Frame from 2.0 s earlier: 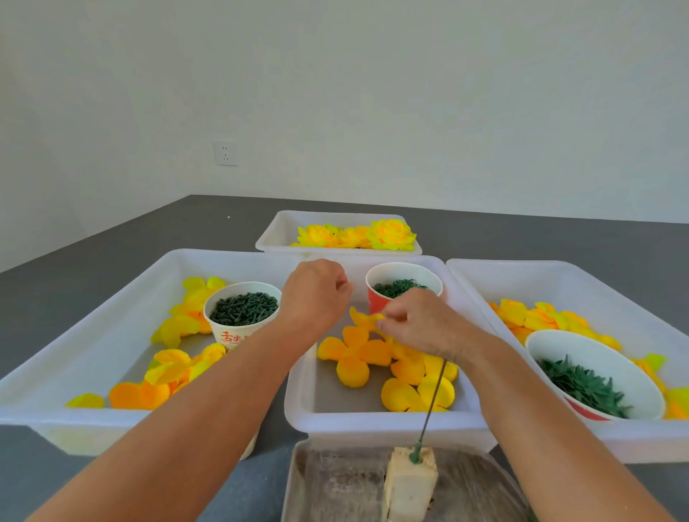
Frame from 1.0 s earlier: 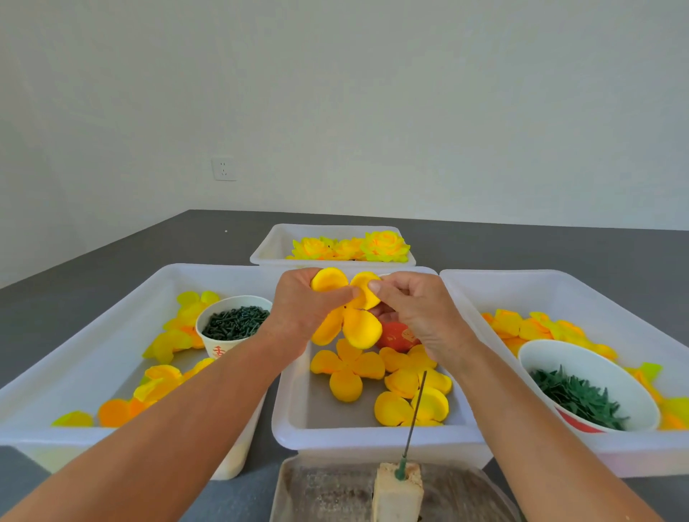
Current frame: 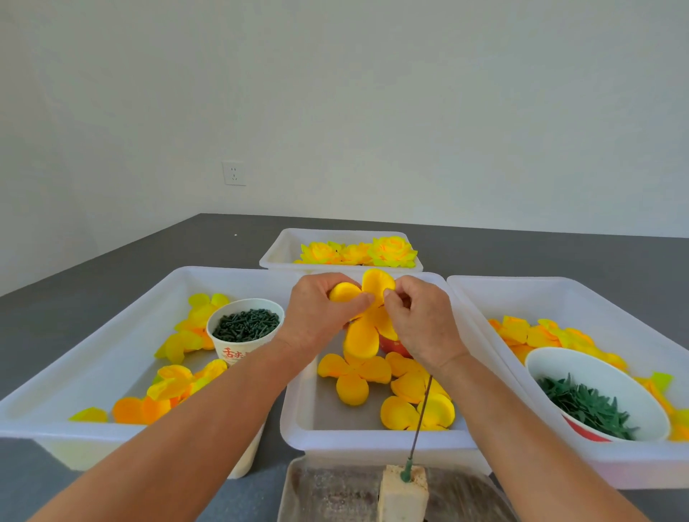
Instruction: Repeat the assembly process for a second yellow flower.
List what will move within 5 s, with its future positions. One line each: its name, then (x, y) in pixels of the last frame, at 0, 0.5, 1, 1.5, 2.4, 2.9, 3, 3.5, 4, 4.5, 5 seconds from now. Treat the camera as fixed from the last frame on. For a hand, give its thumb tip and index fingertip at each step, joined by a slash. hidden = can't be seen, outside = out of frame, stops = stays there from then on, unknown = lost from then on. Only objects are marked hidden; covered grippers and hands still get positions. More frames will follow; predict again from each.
yellow round-lobed petal layer: (366, 310) (361, 321) (370, 332) (374, 311) (361, 324) (352, 316) (353, 318) (363, 325) (366, 330) (362, 325) (369, 307)
left hand: (372, 292)/(363, 299) (364, 294)/(364, 292) (364, 305)/(364, 312) (364, 296)/(364, 308) (373, 295)/(369, 293) (357, 284)/(366, 288) (359, 287)/(366, 291) (361, 297)/(367, 293) (365, 300)/(359, 300) (360, 297)/(356, 302) (352, 296)/(351, 292)
right hand: (386, 287)/(394, 307) (375, 295)/(380, 308) (373, 299)/(375, 309) (381, 297)/(373, 307) (373, 301)/(378, 312) (377, 293)/(365, 298) (377, 296)/(364, 298) (370, 299)/(380, 306) (373, 296)/(369, 300) (368, 294)/(368, 300) (387, 298)/(389, 303)

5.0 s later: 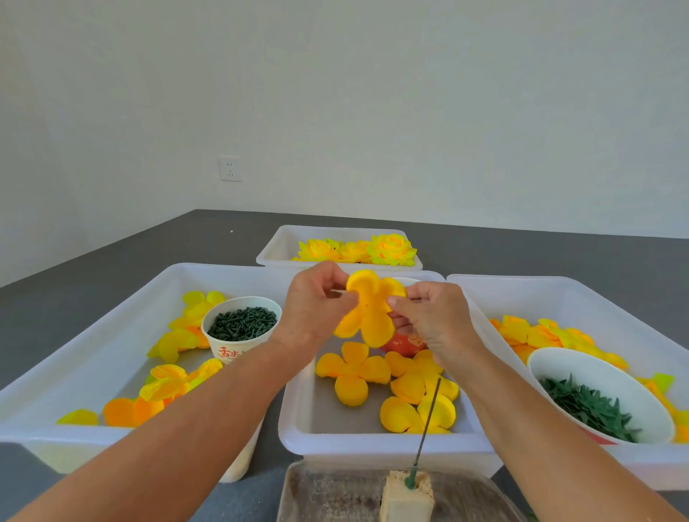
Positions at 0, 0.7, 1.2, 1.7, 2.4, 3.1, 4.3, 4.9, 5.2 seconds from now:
yellow round-lobed petal layer: (369, 306) (371, 319) (360, 330) (363, 314) (350, 289) (339, 292) (377, 323) (388, 309) (372, 305)
yellow-green round-lobed petal layer: hidden hidden hidden (389, 328) (392, 279) (392, 354) (358, 420) stops
yellow-green round-lobed petal layer: hidden hidden hidden hidden hidden hidden hidden (406, 289) (428, 288)
left hand: (352, 294)/(351, 290) (368, 290)/(371, 297) (359, 299)/(365, 304) (363, 293)/(364, 296) (336, 270)/(343, 270) (313, 268)/(317, 271) (369, 298)/(369, 295) (365, 297)/(366, 288) (350, 285)/(347, 285)
right hand: (387, 297)/(389, 302) (383, 290)/(373, 291) (373, 300)/(369, 299) (373, 284)/(394, 307) (405, 281)/(413, 278) (391, 327)/(409, 322) (377, 292)/(395, 307) (404, 284)/(405, 295) (437, 296)/(436, 298)

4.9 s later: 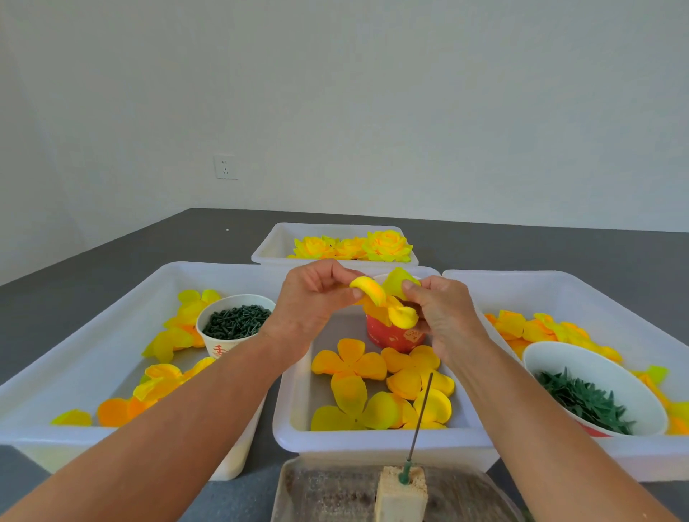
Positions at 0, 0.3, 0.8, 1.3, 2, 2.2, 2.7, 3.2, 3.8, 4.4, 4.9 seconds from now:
yellow round-lobed petal layer: (380, 305) (363, 301) (340, 296) (353, 329) (385, 316) stops
yellow-green round-lobed petal layer: (401, 285) (423, 284) (393, 326) (387, 396) (380, 399) stops
yellow pointed petal layer: hidden hidden hidden hidden hidden hidden hidden (557, 298) (482, 293) (483, 292) (473, 288)
left hand: (360, 294)/(361, 284) (345, 281)/(341, 281) (316, 275)/(312, 250) (344, 291)/(340, 266) (358, 303)/(362, 300) (399, 292)/(402, 293) (482, 291)/(489, 298) (489, 301)/(492, 308) (487, 275)/(471, 264) (494, 281)/(484, 286) (478, 275)/(482, 275)
right hand: (400, 280)/(400, 291) (432, 291)/(432, 294) (398, 321)/(414, 314) (376, 376)/(390, 370) (398, 309)/(393, 307) (423, 309)/(419, 310) (545, 316)/(554, 313) (586, 302)/(575, 303) (503, 279)/(493, 274) (494, 289)/(499, 285) (488, 284)/(492, 283)

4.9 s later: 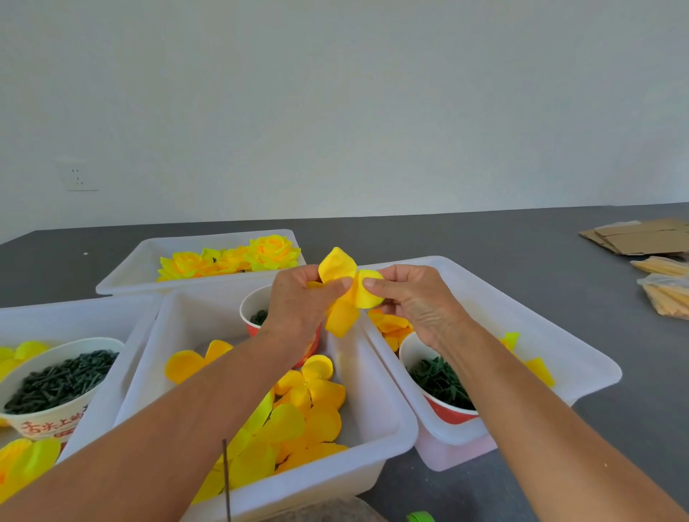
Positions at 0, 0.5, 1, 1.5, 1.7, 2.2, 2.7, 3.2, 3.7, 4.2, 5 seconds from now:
yellow pointed petal layer: (347, 290) (350, 291) (343, 291) (333, 301) (337, 304) (316, 286) (331, 280) (353, 287) (359, 292) (353, 292) (339, 288)
yellow-green pointed petal layer: hidden hidden (368, 280) (348, 299) (357, 287) (411, 281) (391, 314) hidden hidden hidden hidden
yellow-green pointed petal layer: hidden hidden hidden hidden hidden hidden hidden hidden (384, 275) (366, 278) (392, 294)
left hand: (349, 275)/(352, 275) (354, 275)/(352, 273) (334, 283)/(338, 290) (330, 259)/(330, 275) (330, 282)/(325, 280) (306, 263)/(299, 270) (318, 264)/(317, 269) (338, 273)/(340, 268) (352, 286)/(347, 275) (357, 283)/(357, 259) (337, 268)/(331, 274)
right hand: (361, 283)/(365, 281) (360, 277)/(362, 270) (372, 271)/(377, 275) (348, 306)/(350, 303) (351, 289)/(358, 291) (421, 253)/(421, 260) (411, 293)/(425, 278) (365, 273)/(354, 270) (358, 277)/(367, 279) (367, 265)/(366, 282) (398, 275)/(405, 276)

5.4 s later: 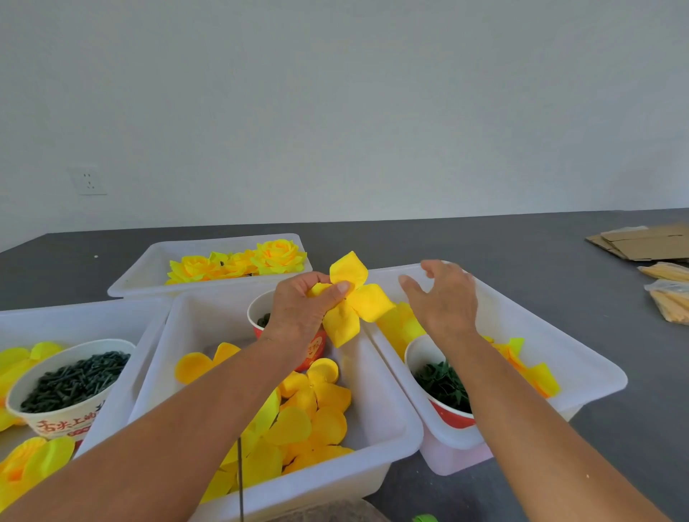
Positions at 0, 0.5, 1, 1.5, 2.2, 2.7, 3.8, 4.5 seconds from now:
yellow pointed petal layer: (351, 297) (365, 297) (359, 326) (366, 322) (371, 293) (354, 273) (366, 282) (447, 300)
yellow-green pointed petal layer: hidden hidden hidden hidden (398, 284) (404, 296) (397, 325) (397, 325)
left hand: (346, 279)/(342, 287) (358, 297)/(355, 284) (349, 289)/(342, 292) (352, 291)/(354, 280) (347, 285)/(337, 283) (326, 275)/(313, 278) (338, 281)/(326, 283) (327, 275)/(332, 286)
right hand: (403, 274)/(414, 270) (366, 278)/(359, 282) (357, 292)/(351, 294) (361, 292)/(366, 294) (418, 266)/(414, 278) (433, 294)/(418, 289) (383, 266)/(381, 274) (450, 287)/(453, 293)

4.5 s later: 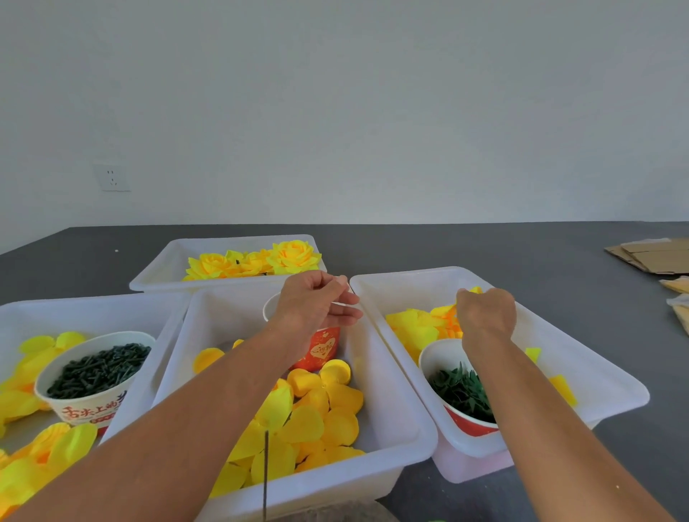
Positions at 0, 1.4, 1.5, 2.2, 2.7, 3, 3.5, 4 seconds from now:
small dark green plastic tube: hidden hidden hidden hidden (153, 314) (198, 333) (233, 338) (305, 405)
left hand: (343, 278)/(348, 289) (117, 371)/(107, 369) (114, 371)/(113, 368) (78, 348)/(91, 349) (134, 305)/(133, 319) (198, 318)/(192, 333) (211, 340)/(219, 352) (274, 475)/(264, 479)
right hand: (465, 293)/(468, 300) (249, 363)/(244, 380) (251, 364)/(246, 382) (256, 367)/(256, 381) (245, 314)/(237, 309) (194, 338)/(148, 334) (237, 362)/(210, 338) (308, 423)/(304, 382)

